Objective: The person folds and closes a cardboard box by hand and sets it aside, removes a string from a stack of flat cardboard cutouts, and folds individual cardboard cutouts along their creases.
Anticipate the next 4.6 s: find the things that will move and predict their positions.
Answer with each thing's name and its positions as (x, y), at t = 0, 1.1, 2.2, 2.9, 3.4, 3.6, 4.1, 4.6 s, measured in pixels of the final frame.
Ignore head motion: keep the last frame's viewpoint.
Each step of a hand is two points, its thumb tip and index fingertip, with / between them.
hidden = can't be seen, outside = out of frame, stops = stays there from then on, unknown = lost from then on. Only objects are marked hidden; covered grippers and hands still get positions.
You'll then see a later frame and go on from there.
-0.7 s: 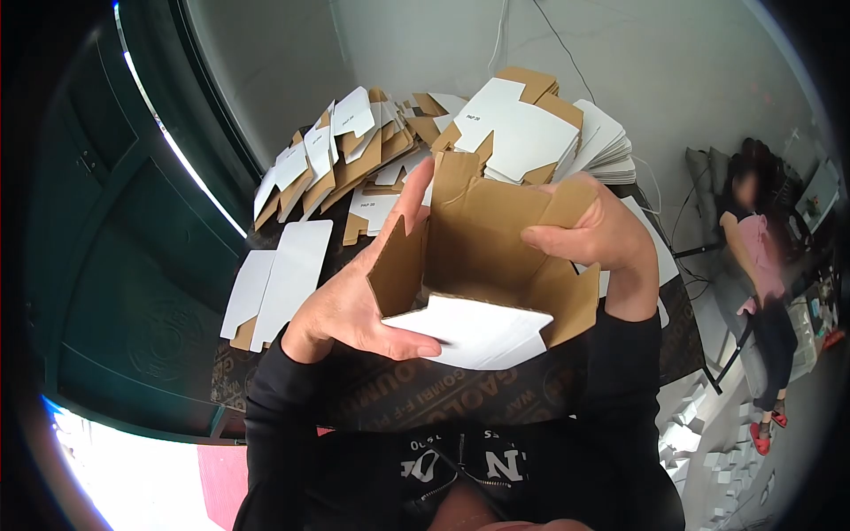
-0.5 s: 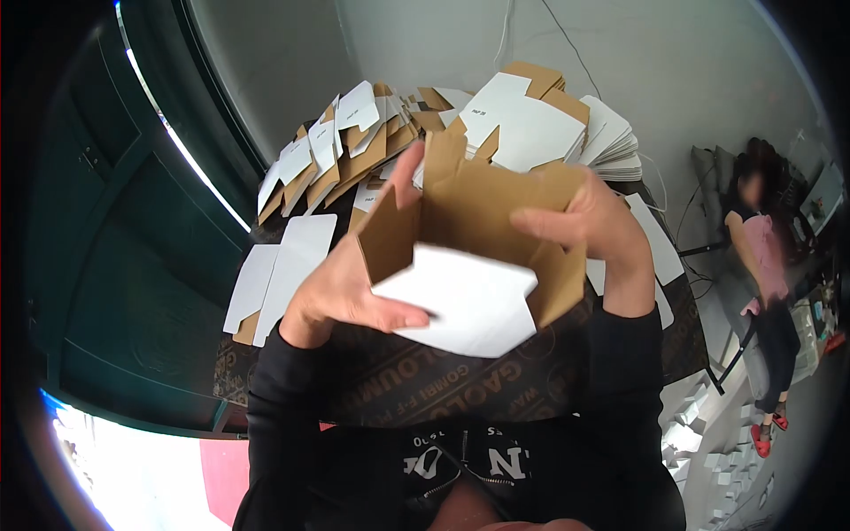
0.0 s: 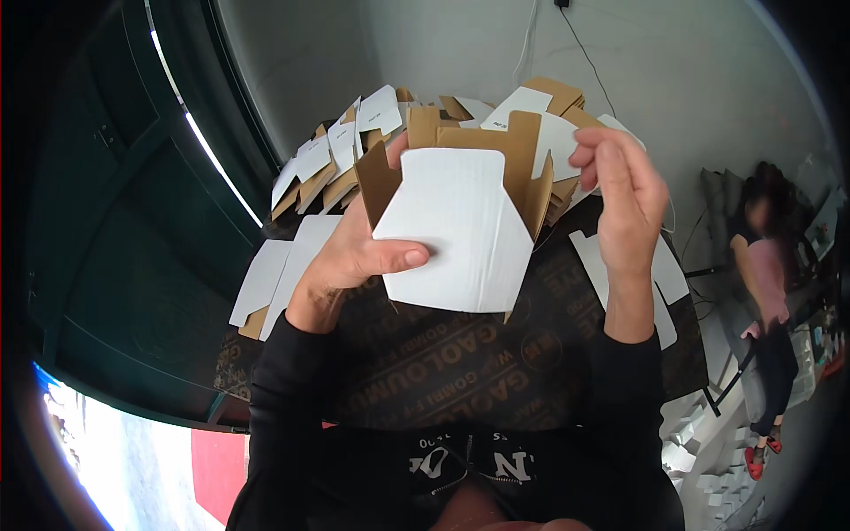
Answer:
white and brown cardboard box blank: (454, 219) (458, 217) (459, 191) (457, 202) (454, 199) (447, 196) (467, 206) (465, 204)
left hand: (429, 261)/(414, 143) (434, 252)/(435, 152) (441, 211)/(451, 167) (454, 227)/(467, 182) (447, 220)/(460, 177) (433, 211)/(445, 165) (450, 223)/(462, 176) (409, 262)/(387, 163)
right hand: (601, 146)/(577, 146) (493, 227)/(481, 225) (461, 226)/(467, 225) (468, 241)/(449, 223) (462, 234)/(452, 218) (494, 211)/(481, 202) (550, 161)/(507, 170) (567, 172)/(536, 178)

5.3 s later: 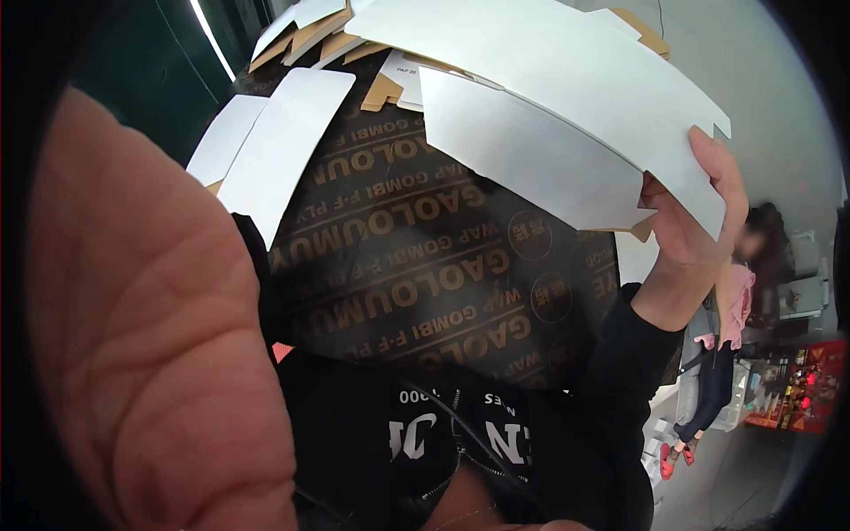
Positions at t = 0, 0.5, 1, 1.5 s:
white and brown cardboard box blank: (545, 113) (562, 133) (559, 125) (522, 108)
right hand: (703, 137)/(672, 120) (703, 142)/(670, 122) (698, 142)/(670, 117) (650, 145)/(634, 150)

